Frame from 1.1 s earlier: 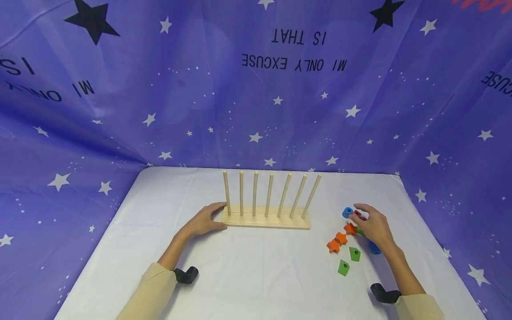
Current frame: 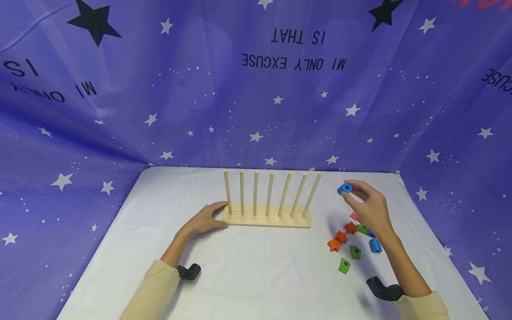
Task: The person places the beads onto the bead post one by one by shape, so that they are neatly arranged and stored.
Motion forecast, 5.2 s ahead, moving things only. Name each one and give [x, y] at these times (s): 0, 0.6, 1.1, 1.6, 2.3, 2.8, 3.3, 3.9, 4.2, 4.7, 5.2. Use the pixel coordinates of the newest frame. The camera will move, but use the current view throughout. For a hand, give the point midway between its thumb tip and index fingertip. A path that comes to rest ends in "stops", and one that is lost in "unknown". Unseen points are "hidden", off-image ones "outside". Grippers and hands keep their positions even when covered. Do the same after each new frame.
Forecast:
blue cylindrical bead: [345, 188] [284, 173] [236, 162] [225, 167] [228, 193] [230, 208] stops
blue cylindrical bead: [375, 245] [375, 245] [375, 245] [375, 245] [375, 245] [375, 245] [375, 245] [375, 245] [375, 245] [373, 245] [355, 215]
right hand: [344, 190] [282, 174] [232, 163] [220, 168] [225, 192] [227, 209] [247, 216] [363, 227] [383, 240] [376, 245] [356, 217]

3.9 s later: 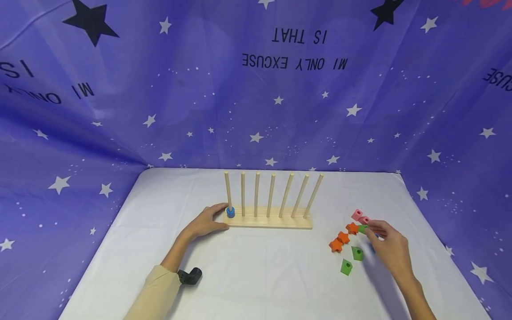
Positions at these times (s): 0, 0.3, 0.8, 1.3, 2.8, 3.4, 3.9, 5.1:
blue cylindrical bead: [377, 247] [377, 247] [375, 246] [358, 217] [224, 169] [228, 198] [230, 207] [230, 207]
right hand: [365, 228] [385, 241] [378, 246] [358, 218] [221, 171] [225, 198] [229, 208] [387, 229]

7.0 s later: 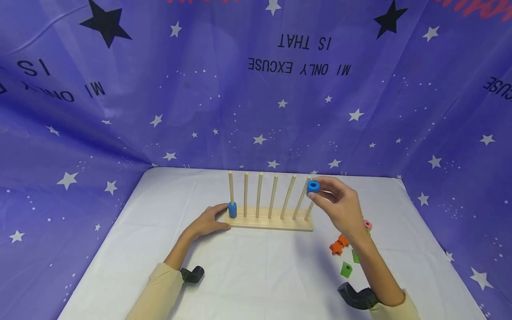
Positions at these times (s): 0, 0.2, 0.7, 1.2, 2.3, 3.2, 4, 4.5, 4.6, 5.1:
blue cylindrical bead: [313, 187] [279, 181] [240, 163] [230, 165] [232, 202] stops
pink trapezoid bead: [368, 225] [368, 225] [368, 225] [368, 225] [368, 225] [368, 225] [368, 225] [366, 221] [369, 221] [356, 197]
right hand: [311, 189] [277, 183] [237, 166] [227, 166] [230, 203] [331, 212] [368, 224] [368, 222] [370, 220] [358, 197]

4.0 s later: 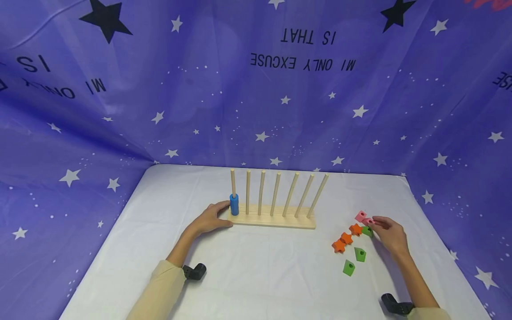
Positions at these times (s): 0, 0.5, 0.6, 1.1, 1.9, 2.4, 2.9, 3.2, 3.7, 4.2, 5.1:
pink trapezoid bead: [369, 222] [370, 220] [373, 220] [360, 195] [261, 167] [246, 168] [246, 182] [246, 200] [246, 211] stops
right hand: [371, 222] [371, 220] [374, 218] [362, 195] [261, 168] [246, 168] [246, 181] [245, 201] [246, 210] [274, 220] [367, 213]

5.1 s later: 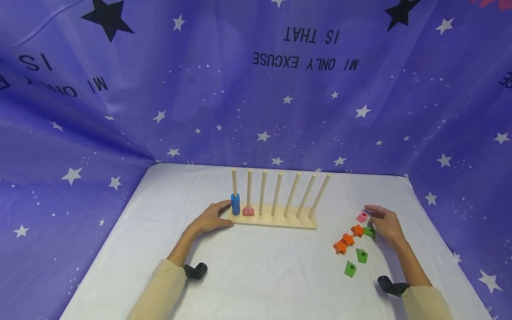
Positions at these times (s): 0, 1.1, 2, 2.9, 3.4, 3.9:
pink trapezoid bead: [362, 217] [352, 203] [275, 171] [246, 167] [248, 176] [247, 204]
right hand: [369, 214] [356, 205] [280, 174] [249, 168] [251, 177] [248, 204]

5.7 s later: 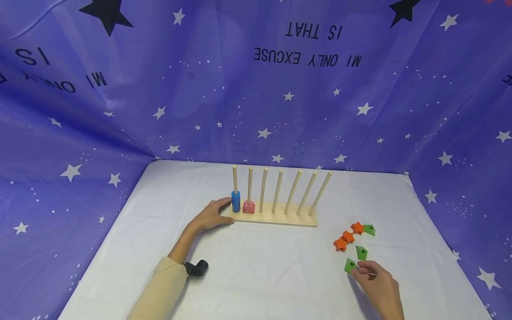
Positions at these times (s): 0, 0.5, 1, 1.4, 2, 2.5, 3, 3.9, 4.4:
green triangular bead: [350, 266] [343, 263] [320, 231] [294, 191] [264, 167] [262, 183] [261, 208] stops
right hand: [355, 270] [342, 266] [320, 233] [295, 193] [263, 167] [262, 184] [260, 208] [298, 221] [362, 251]

